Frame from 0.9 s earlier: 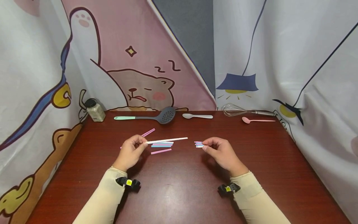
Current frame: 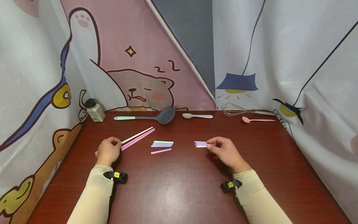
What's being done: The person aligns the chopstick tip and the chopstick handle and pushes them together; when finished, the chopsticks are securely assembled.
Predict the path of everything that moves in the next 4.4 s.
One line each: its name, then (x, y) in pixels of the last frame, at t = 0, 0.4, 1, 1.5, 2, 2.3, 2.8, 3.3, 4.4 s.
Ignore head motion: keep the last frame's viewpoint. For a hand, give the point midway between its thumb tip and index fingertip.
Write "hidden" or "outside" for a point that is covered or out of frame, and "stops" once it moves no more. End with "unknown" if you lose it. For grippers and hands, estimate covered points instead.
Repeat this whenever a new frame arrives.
pink chopstick handle: (161, 151) (161, 151) (161, 151) (161, 151) (161, 151) (162, 152) (163, 157) (162, 158) (170, 150)
pink chopstick tip: (202, 145) (202, 145) (202, 145) (202, 145) (202, 145) (202, 145) (204, 148) (206, 150) (193, 151)
left hand: (123, 143) (123, 142) (148, 144) (158, 149) (160, 153) (159, 156) (158, 158) (157, 158) (165, 154)
right hand: (211, 145) (214, 146) (213, 149) (213, 148) (213, 148) (213, 148) (214, 153) (217, 153) (205, 151)

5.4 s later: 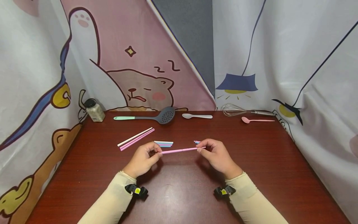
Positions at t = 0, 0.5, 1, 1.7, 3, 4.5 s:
pink chopstick handle: (172, 151) (170, 149) (151, 138) (136, 140) hidden (133, 147)
pink chopstick tip: (192, 149) (192, 147) (171, 132) (154, 132) (151, 136) (151, 136)
left hand: (166, 154) (164, 152) (145, 142) (129, 142) (151, 149) (163, 142)
right hand: (201, 149) (202, 147) (210, 143) (214, 141) (213, 155) (215, 156)

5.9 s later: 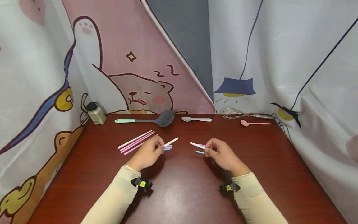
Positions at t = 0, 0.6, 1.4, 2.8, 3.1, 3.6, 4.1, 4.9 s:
white chopstick handle: (170, 142) (173, 147) (177, 149) (176, 148) (174, 146) (141, 132) (127, 134) (127, 139)
white chopstick tip: (199, 146) (197, 146) (194, 148) (196, 146) (195, 146) (159, 126) (144, 129) (142, 131)
left hand: (167, 148) (169, 150) (172, 152) (171, 150) (168, 148) (133, 136) (121, 138) (121, 143)
right hand: (210, 151) (208, 145) (204, 147) (206, 147) (205, 147) (210, 144) stops

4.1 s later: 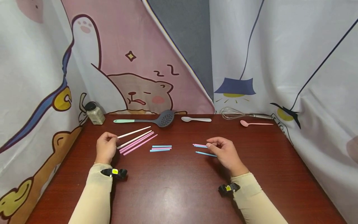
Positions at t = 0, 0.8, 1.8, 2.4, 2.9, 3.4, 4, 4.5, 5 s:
pink chopstick handle: (162, 149) (162, 149) (162, 149) (162, 151) (161, 154) (160, 154) (163, 150) (171, 149) (172, 149)
pink chopstick tip: (200, 145) (200, 145) (200, 145) (202, 145) (202, 145) (202, 149) (202, 148) (193, 146) (192, 149)
left hand: (120, 139) (120, 144) (157, 148) (159, 153) (159, 155) (158, 155) (160, 153) (167, 152) (168, 152)
right hand: (212, 143) (212, 145) (214, 148) (214, 153) (214, 154) (217, 155) (217, 155) (208, 153) (209, 152)

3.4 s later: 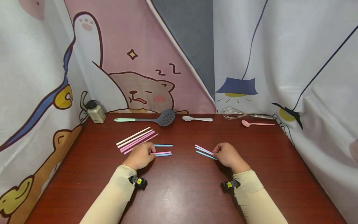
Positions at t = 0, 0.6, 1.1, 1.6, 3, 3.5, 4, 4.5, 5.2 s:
pink chopstick handle: (161, 153) (164, 150) (172, 148) (173, 148) (174, 149) (175, 149) (175, 150) (172, 149) (145, 143)
pink chopstick tip: (204, 149) (204, 148) (195, 146) (194, 149) (195, 149) (195, 148) (195, 149) (193, 148) (162, 139)
left hand: (158, 154) (161, 152) (168, 151) (169, 152) (169, 151) (169, 150) (170, 151) (166, 151) (139, 147)
right hand: (218, 155) (219, 155) (209, 153) (210, 152) (211, 152) (207, 149) (207, 150) (207, 148) (210, 146)

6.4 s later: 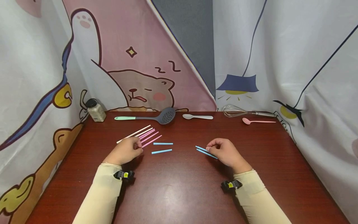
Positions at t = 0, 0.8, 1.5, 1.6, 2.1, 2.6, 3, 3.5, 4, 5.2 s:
blue chopstick handle: (162, 151) (163, 156) (173, 152) (174, 152) (174, 154) (173, 150) (173, 149) (174, 150) (172, 148) (161, 140)
blue chopstick tip: (206, 154) (204, 156) (194, 152) (194, 151) (193, 152) (194, 149) (193, 149) (194, 150) (193, 147) (182, 135)
left hand: (144, 150) (159, 158) (168, 154) (168, 154) (169, 154) (168, 151) (167, 150) (168, 150) (168, 150) (156, 144)
right hand: (211, 149) (217, 160) (207, 155) (207, 154) (206, 153) (207, 152) (205, 151) (206, 150) (206, 148) (211, 145)

